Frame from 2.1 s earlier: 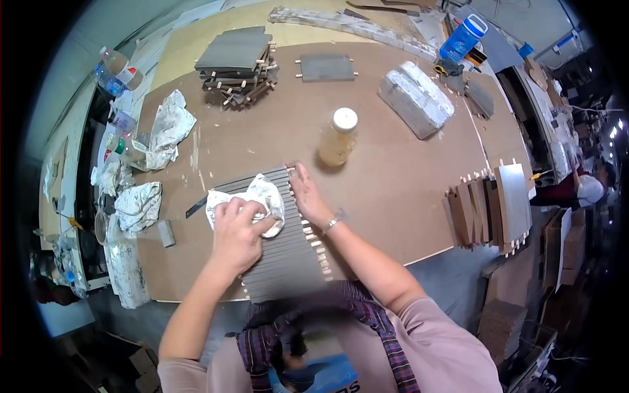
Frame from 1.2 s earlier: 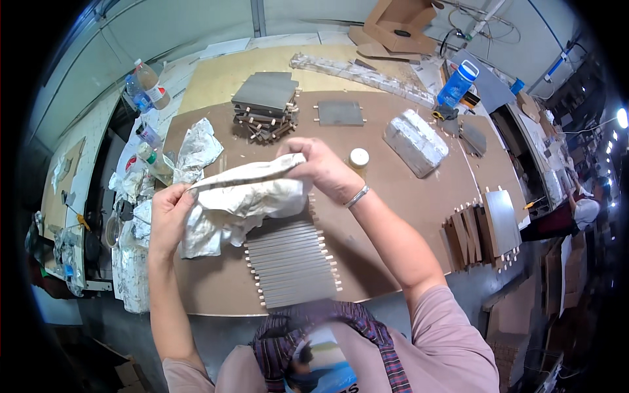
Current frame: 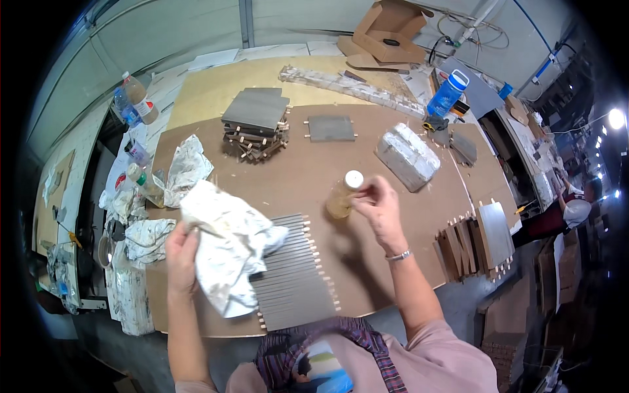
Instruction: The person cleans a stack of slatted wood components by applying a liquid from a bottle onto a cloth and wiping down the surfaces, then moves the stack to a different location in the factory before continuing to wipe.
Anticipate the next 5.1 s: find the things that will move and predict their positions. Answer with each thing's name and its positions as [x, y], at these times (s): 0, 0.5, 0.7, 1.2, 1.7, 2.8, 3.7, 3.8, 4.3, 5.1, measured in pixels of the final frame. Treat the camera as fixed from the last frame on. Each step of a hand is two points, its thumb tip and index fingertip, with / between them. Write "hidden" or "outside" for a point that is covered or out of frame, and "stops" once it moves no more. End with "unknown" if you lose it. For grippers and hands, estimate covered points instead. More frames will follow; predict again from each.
white wiping cloth: [228, 246] [269, 246] [271, 250] [271, 256] [222, 255] [226, 245] [230, 216] [219, 225] [265, 248] [281, 282]
white-capped bottle of yellow liquid: [343, 196] [312, 200] [315, 198] [322, 194] [360, 204] [354, 206] stops
left hand: [202, 231]/[208, 217] [263, 221]/[266, 203] [263, 225]/[263, 197] [260, 229]/[265, 207] [205, 241]/[207, 206] [234, 262]/[241, 248] [239, 227]/[243, 217] [229, 225]/[233, 216] [265, 273]/[271, 261] [306, 307]/[321, 293]
right hand: [350, 202]/[355, 181] [323, 210]/[322, 182] [324, 202]/[314, 188] [331, 194]/[323, 184] [343, 217]/[360, 189] [302, 227]/[298, 212] [305, 228]/[300, 214] [305, 229]/[301, 214] [302, 225]/[298, 210] [316, 319]/[315, 273]

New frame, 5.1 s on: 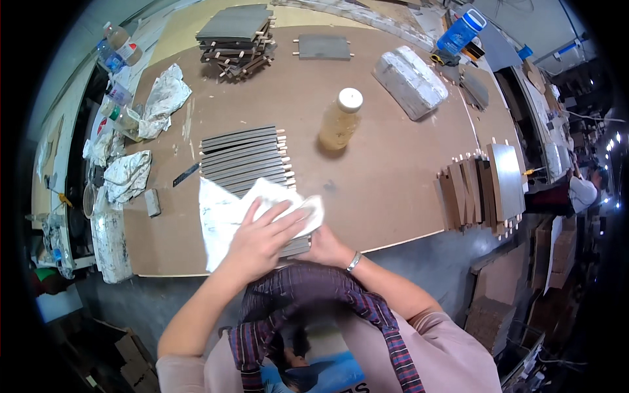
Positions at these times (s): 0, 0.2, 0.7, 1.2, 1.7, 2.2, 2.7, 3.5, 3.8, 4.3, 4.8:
white wiping cloth: [251, 208] [244, 217] [262, 241] [203, 245] [248, 211] [237, 217] [190, 207] [222, 160] [222, 165] [217, 174] [222, 165]
left hand: [278, 239]/[296, 223] [268, 242]/[286, 225] [280, 264]/[291, 250] [208, 253]/[215, 239] [273, 234]/[292, 221] [236, 252]/[252, 245] [171, 203]/[174, 183] [224, 193]/[241, 180] [225, 200]/[248, 185] [247, 188]/[272, 179] [242, 181]/[262, 168]
right hand: [292, 255]/[295, 201] [288, 253]/[294, 197] [287, 249]/[293, 195] [291, 249]/[295, 190] [296, 251]/[299, 193] [295, 252]/[303, 188] [305, 156]/[307, 132] [272, 132]/[265, 142] [284, 131]/[270, 142] stops

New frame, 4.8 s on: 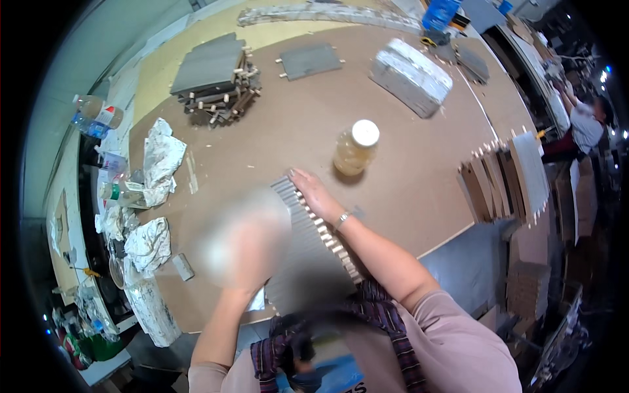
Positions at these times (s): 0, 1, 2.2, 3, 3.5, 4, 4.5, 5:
white wiping cloth: [241, 231] [211, 269] [201, 309] [211, 271] [214, 265] [221, 263] [222, 245] [259, 227]
white-capped bottle of yellow liquid: [355, 149] [355, 149] [355, 149] [348, 149] [230, 204] [234, 197] [281, 138] [332, 152]
left hand: [266, 240]/[282, 223] [184, 262]/[184, 236] [200, 316]/[195, 297] [205, 281]/[192, 254] [211, 270]/[198, 239] [214, 267]/[203, 237] [223, 254]/[215, 226] [283, 259]/[284, 229]
right hand: [289, 174]/[284, 186] [209, 247]/[209, 237] [178, 278]/[168, 270] [345, 167]/[354, 125] [253, 191]/[218, 178] [253, 188]/[222, 179] [286, 160]/[277, 119] [356, 158]/[366, 140]

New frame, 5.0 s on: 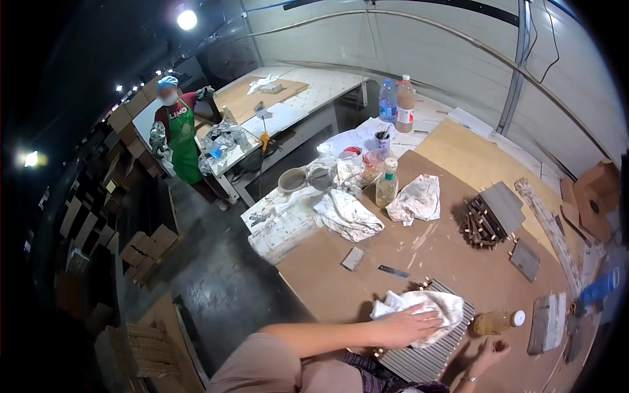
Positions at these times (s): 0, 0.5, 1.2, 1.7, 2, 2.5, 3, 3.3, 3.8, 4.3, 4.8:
white wiping cloth: [428, 309] [407, 302] [437, 301] [458, 299] [470, 297] [445, 293] [415, 286] [397, 276] [396, 275] [438, 297] [400, 255]
left hand: [412, 336]/[435, 326] [402, 329]/[421, 317] [424, 327]/[441, 316] [437, 341]/[455, 336] [438, 339]/[457, 336] [437, 314]/[458, 310] [415, 319]/[431, 304] [376, 308]/[389, 289] [393, 307]/[406, 287] [445, 326]/[453, 315] [409, 287]/[418, 272]
right hand: [487, 336]/[500, 333] [475, 310]/[466, 302] [457, 282]/[457, 275] [465, 281]/[463, 274] [463, 282]/[464, 276] [463, 280]/[462, 272] [466, 313]/[465, 304] stops

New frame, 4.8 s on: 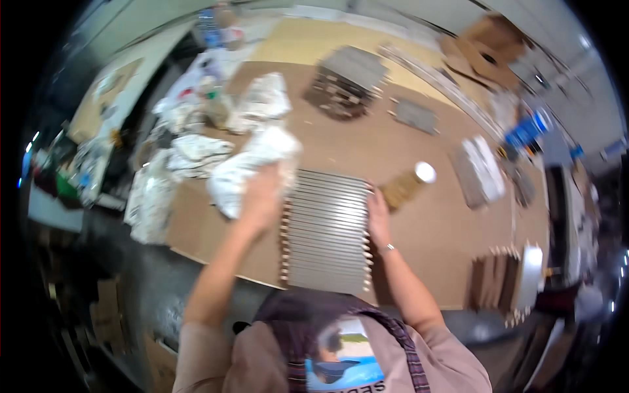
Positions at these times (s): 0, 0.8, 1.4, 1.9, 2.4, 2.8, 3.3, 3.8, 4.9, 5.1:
white wiping cloth: [254, 165] [301, 223] [322, 232] [323, 222] [336, 221] [326, 216] [298, 240] [317, 246] [268, 249] [267, 249]
left hand: [282, 193]/[283, 173] [287, 266]/[307, 245] [324, 285]/[344, 262] [315, 272]/[345, 257] [323, 267]/[354, 257] [299, 259]/[323, 250] [297, 288]/[312, 270] [315, 300]/[334, 266] [257, 242]/[273, 235] [266, 246]/[281, 237]
right hand: [367, 196]/[367, 183] [376, 254]/[372, 232] [366, 257]/[368, 234] [361, 255]/[354, 241] [355, 254]/[350, 241] [357, 257]/[360, 237] [328, 295]/[362, 249] [327, 291]/[363, 247] [365, 248]/[370, 222] [356, 249]/[364, 223]

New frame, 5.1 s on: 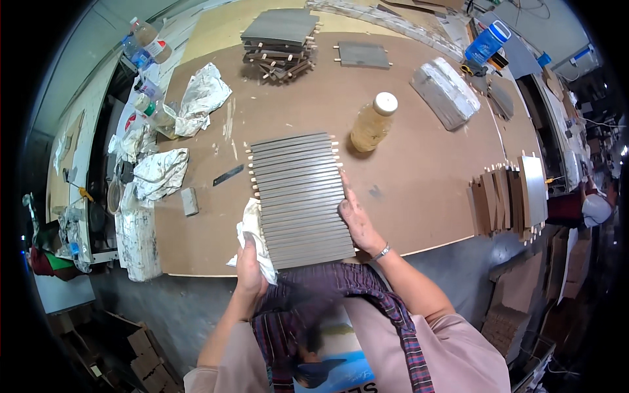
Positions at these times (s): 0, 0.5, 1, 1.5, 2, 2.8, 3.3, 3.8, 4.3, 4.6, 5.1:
white wiping cloth: [254, 236] [208, 202] [249, 109] [248, 119] [248, 119] hidden hidden hidden hidden hidden hidden
stack of gray doweled wood slats: [300, 201] [301, 196] [300, 183] [305, 204] [292, 321] outside outside outside outside outside outside
left hand: [250, 232]/[264, 218] [178, 191]/[191, 180] [219, 146]/[216, 130] [273, 169]/[269, 151] [240, 310]/[228, 299] outside outside outside outside outside outside
right hand: [341, 203]/[342, 174] [333, 207]/[342, 173] [352, 194]/[348, 171] [344, 148]/[328, 148] [266, 243]/[259, 255] outside/[312, 389] outside outside outside outside outside

